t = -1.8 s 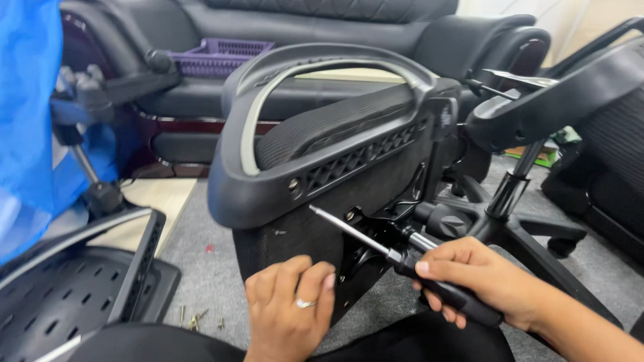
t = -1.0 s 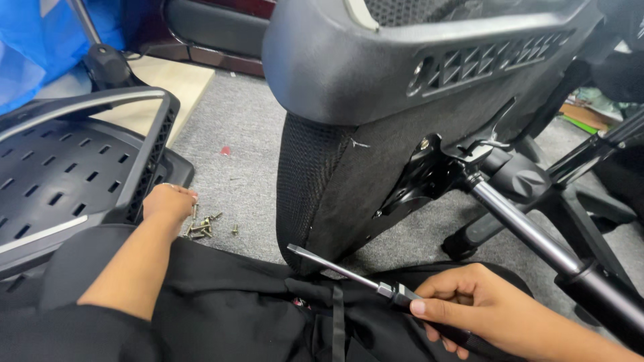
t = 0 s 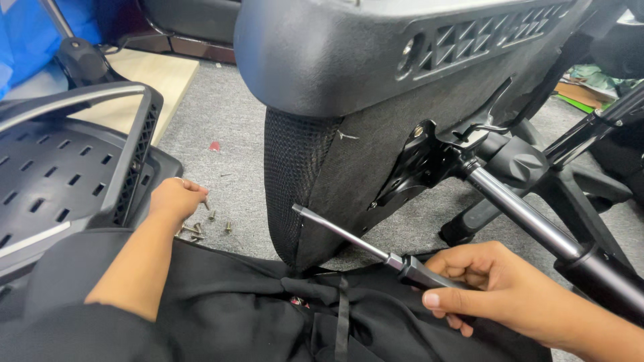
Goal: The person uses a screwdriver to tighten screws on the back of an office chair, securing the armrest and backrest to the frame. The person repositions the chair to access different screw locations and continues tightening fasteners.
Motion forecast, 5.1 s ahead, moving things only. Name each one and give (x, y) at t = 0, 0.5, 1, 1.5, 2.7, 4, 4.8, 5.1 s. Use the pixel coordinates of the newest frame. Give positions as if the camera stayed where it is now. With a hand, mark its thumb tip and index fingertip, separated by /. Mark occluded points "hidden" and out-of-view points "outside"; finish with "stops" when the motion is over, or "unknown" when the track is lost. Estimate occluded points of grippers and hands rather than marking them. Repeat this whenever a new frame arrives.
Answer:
black-handled screwdriver: (404, 266) (434, 239) (547, 160) (619, 129) outside outside (616, 131) (571, 112)
black mesh office chair with loop armrests: (392, 131) (392, 131) (392, 131) (392, 131) (412, 128) (417, 121) stops
long brass screw: (205, 202) (313, 259) (505, 208) (570, 196) (598, 172) (608, 187) (559, 158) (555, 158)
left hand: (203, 198)/(203, 194) (299, 257)/(309, 243) (521, 217)/(503, 183) (636, 199)/(639, 158) (542, 64)/outside (555, 64)/outside (563, 69)/outside (564, 67)/outside
right hand: (428, 302)/(428, 301) (448, 309)/(453, 289) (517, 230)/(512, 213) (577, 188)/(568, 170) (615, 182)/(624, 173) (633, 206)/(631, 188) (569, 152)/(575, 148) (540, 121)/(543, 119)

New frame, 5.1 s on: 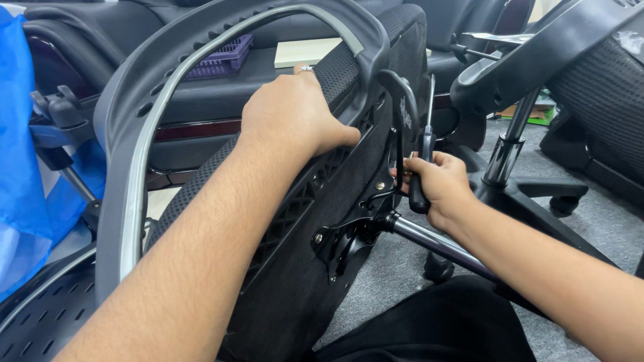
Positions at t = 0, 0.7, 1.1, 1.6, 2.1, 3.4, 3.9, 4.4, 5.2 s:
black-handled screwdriver: (426, 149) (477, 170) (463, 174) (451, 168) (453, 161) (454, 175) hidden hidden (483, 132)
black mesh office chair with loop armrests: (322, 191) (321, 192) (324, 189) (324, 187) (321, 195) (336, 202) (237, 231) (302, 191) (312, 160)
long brass screw: (428, 185) (442, 181) (448, 179) (439, 180) (440, 172) hidden hidden hidden (469, 125)
left hand: (355, 143)/(291, 82) (354, 142)/(289, 78) (353, 141)/(289, 78) (355, 142)/(296, 88) (342, 155)/(281, 92) (327, 168)/(295, 145) unknown
right hand: (409, 161)/(411, 159) (450, 183)/(457, 188) (449, 169)/(450, 176) (436, 167)/(433, 173) (438, 160)/(435, 166) (432, 138)/(434, 131) (430, 153)/(434, 148) unknown

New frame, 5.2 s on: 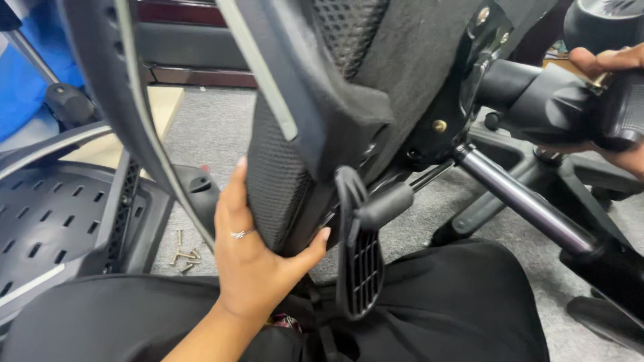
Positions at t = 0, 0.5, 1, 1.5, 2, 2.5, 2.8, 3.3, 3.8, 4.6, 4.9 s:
black-handled screwdriver: (619, 90) (626, 98) (622, 89) outside (626, 130) outside outside (581, 146) (568, 138) (525, 136) (472, 142)
black mesh office chair with loop armrests: (372, 90) (362, 104) (375, 105) (448, 63) stops
long brass screw: (601, 78) (592, 83) (583, 89) (590, 155) (585, 167) (616, 177) (612, 189) (564, 176) (519, 164) (456, 172) (409, 181)
black chair frame with five-star wheeled base: (548, 156) (548, 156) (548, 156) (550, 152) (611, 123) outside outside outside stops
left hand: (322, 230)/(237, 158) (337, 227)/(263, 178) (354, 258)/(308, 228) (474, 240)/(455, 226) (480, 221)/(480, 223) (565, 164)/(593, 183) (598, 168)/(625, 185) (472, 246)/(467, 244) (441, 211)/(432, 226) (394, 231)/(393, 218) (359, 177)/(268, 127)
right hand: (607, 80)/(591, 75) (612, 97)/(588, 77) (600, 68)/(594, 75) (602, 136)/(597, 139) (575, 164)/(578, 162) (605, 171)/(605, 171) (597, 183)/(599, 183) (540, 184)/(545, 181) (515, 182)/(526, 172) (478, 185)/(478, 175) (429, 195)/(436, 181)

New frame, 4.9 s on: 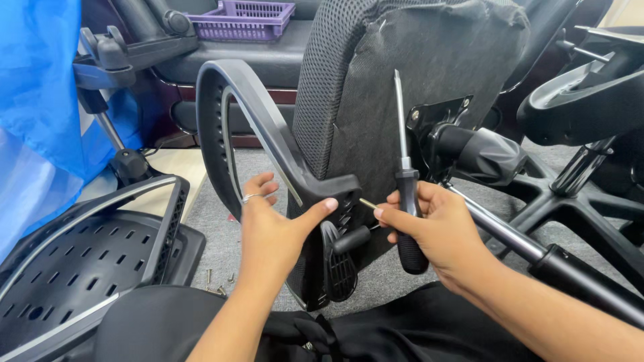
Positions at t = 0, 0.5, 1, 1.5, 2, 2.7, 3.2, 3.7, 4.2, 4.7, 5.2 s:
black-handled screwdriver: (406, 176) (374, 183) (362, 173) (362, 172) (364, 182) (393, 175) (390, 176) (380, 177) (379, 176) (373, 168) (356, 184)
long brass screw: (368, 204) (350, 206) (347, 199) (346, 199) (350, 203) (367, 204) (363, 204) (356, 202) (357, 203) (353, 198) (351, 206)
left hand: (332, 202)/(274, 172) (337, 204)/(304, 181) (335, 205)/(309, 184) (335, 204)/(308, 179) (300, 144)/(298, 155) (280, 144)/(291, 152) (281, 136)/(296, 139) (278, 131)/(300, 138) (288, 128)/(304, 126) (285, 131)/(298, 131) (280, 133)/(294, 137)
right hand: (380, 212)/(388, 204) (359, 220)/(373, 208) (350, 207)/(365, 198) (348, 205)/(365, 198) (358, 212)/(368, 206) (379, 214)/(380, 209) (376, 214)/(378, 211) (364, 212)/(374, 213) (365, 211)/(376, 212) (357, 207)/(367, 203) (357, 219)/(362, 208)

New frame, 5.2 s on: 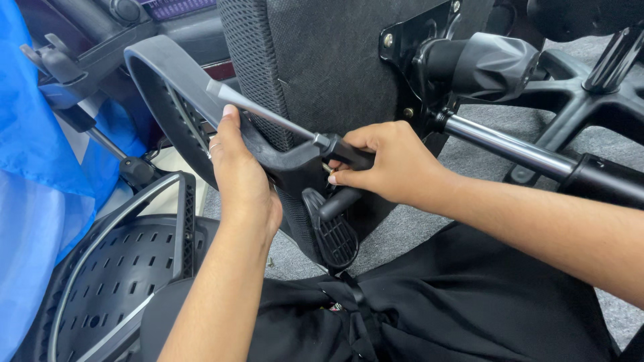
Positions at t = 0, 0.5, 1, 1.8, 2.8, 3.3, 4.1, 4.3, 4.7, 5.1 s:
black-handled screwdriver: (326, 144) (329, 156) (325, 152) (329, 135) (449, 173) (441, 218) (426, 221) (422, 222) (425, 224) (422, 218)
left hand: (223, 110)/(245, 109) (223, 115)/(243, 120) (221, 116)/(240, 116) (219, 114)/(239, 113) (257, 132)/(249, 125) (321, 171)/(289, 154) (320, 169)/(287, 150) (318, 170)/(284, 152) (329, 206)/(314, 212) (336, 187)/(354, 189)
right hand: (335, 181)/(339, 168) (336, 178)/(339, 163) (333, 174)/(343, 163) (323, 167)/(335, 160) (463, 218)/(453, 202) (458, 251)/(444, 222) (446, 224)/(435, 239) (444, 228)/(429, 241) (451, 234)/(431, 241) (446, 241)/(440, 251)

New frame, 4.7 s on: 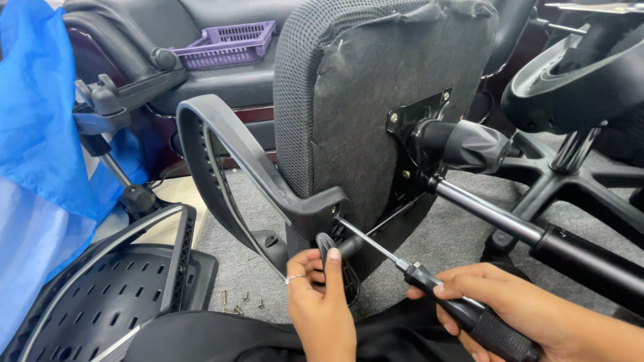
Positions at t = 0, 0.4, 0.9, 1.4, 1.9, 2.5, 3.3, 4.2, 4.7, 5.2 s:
black-handled screwdriver: (418, 276) (415, 270) (415, 274) (413, 274) (409, 266) (411, 266) (410, 268) (410, 263) stops
left hand: (334, 250)/(318, 254) (344, 234)/(357, 237) (358, 224)/(367, 221) (354, 226)/(366, 231) (357, 228)/(375, 236) (354, 229)/(373, 234) (363, 222)/(386, 235) (369, 222)/(390, 236) (375, 225)/(394, 229) (378, 223)/(394, 232)
right hand: (440, 287)/(422, 292) (436, 293)/(430, 302) (433, 295)/(424, 307) (428, 290)/(421, 287) (422, 277)/(420, 286) (457, 324)/(453, 280) (450, 303)/(452, 289) (447, 291)/(449, 286) (453, 263)/(447, 286) (447, 279)/(451, 283)

